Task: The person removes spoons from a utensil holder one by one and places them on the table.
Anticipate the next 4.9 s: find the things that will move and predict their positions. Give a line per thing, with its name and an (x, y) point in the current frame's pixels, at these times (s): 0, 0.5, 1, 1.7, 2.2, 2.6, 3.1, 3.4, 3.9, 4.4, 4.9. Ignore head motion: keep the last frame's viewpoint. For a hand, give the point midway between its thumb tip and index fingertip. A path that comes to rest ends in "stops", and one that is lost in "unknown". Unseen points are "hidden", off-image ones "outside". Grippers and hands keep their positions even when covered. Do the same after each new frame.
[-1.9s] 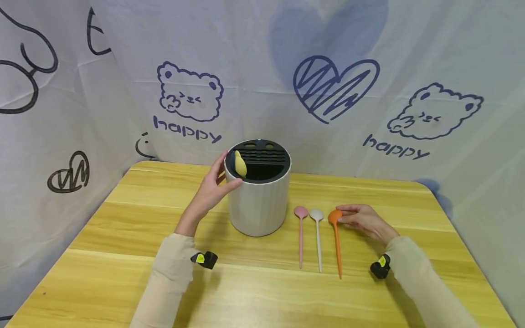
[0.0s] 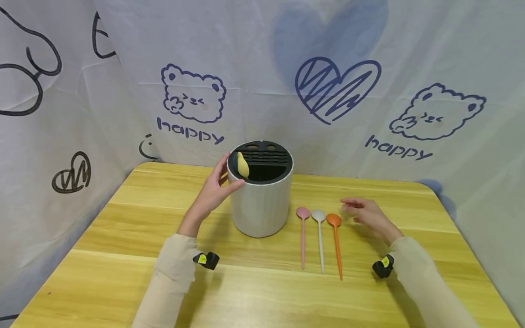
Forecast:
right hand: (335, 201) (318, 189) (297, 182) (291, 173) (277, 171) (265, 170) (257, 163) (252, 167) (245, 169) stops

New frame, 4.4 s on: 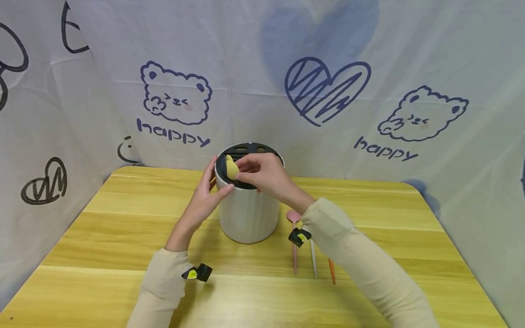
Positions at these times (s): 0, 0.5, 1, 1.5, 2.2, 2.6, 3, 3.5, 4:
yellow spoon: (233, 170) (234, 172) (236, 168) (243, 160) (254, 142) (267, 129) (279, 130) (298, 134) (302, 156)
right hand: (234, 172) (236, 174) (239, 169) (247, 156) (259, 131) (273, 113) (285, 110) (304, 114) (305, 137)

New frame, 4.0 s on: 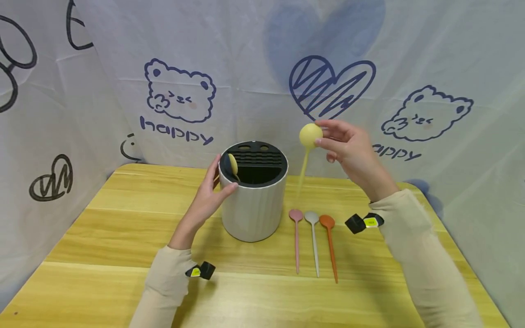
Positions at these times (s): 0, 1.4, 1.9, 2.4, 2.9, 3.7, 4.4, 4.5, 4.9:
yellow spoon: (306, 155) (333, 211) (341, 223) (348, 231) (347, 235) (349, 241) stops
right hand: (309, 135) (331, 183) (337, 194) (340, 203) (340, 208) (340, 215) stops

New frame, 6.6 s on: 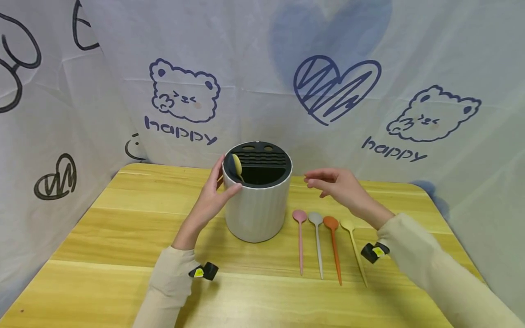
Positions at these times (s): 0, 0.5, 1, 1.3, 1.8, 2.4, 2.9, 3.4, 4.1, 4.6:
yellow spoon: (238, 165) (238, 165) (238, 165) (238, 165) (238, 163) (241, 163) (244, 161) (253, 159) (262, 146) (264, 137)
right hand: (303, 179) (273, 167) (250, 164) (246, 164) (237, 167) (241, 166) (246, 160) (256, 155) (268, 134) (271, 121)

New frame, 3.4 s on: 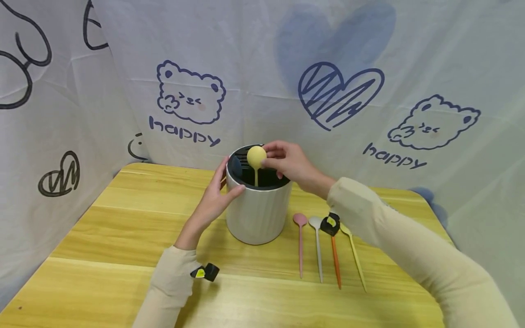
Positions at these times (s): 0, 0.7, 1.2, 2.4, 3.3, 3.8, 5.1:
yellow spoon: (257, 161) (266, 149) (269, 140) (284, 132) (296, 171) (303, 195) (337, 236)
right hand: (260, 157) (272, 137) (276, 125) (291, 109) (299, 146) (303, 166) (328, 208)

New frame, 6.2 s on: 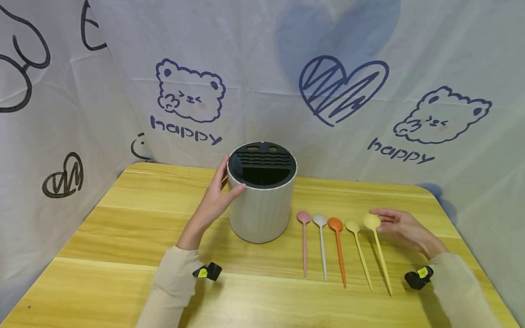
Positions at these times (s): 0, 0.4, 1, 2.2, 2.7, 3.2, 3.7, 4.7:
right hand: (366, 217) (365, 220) (364, 222) (364, 216) (349, 205) (330, 192) (312, 176) (273, 165)

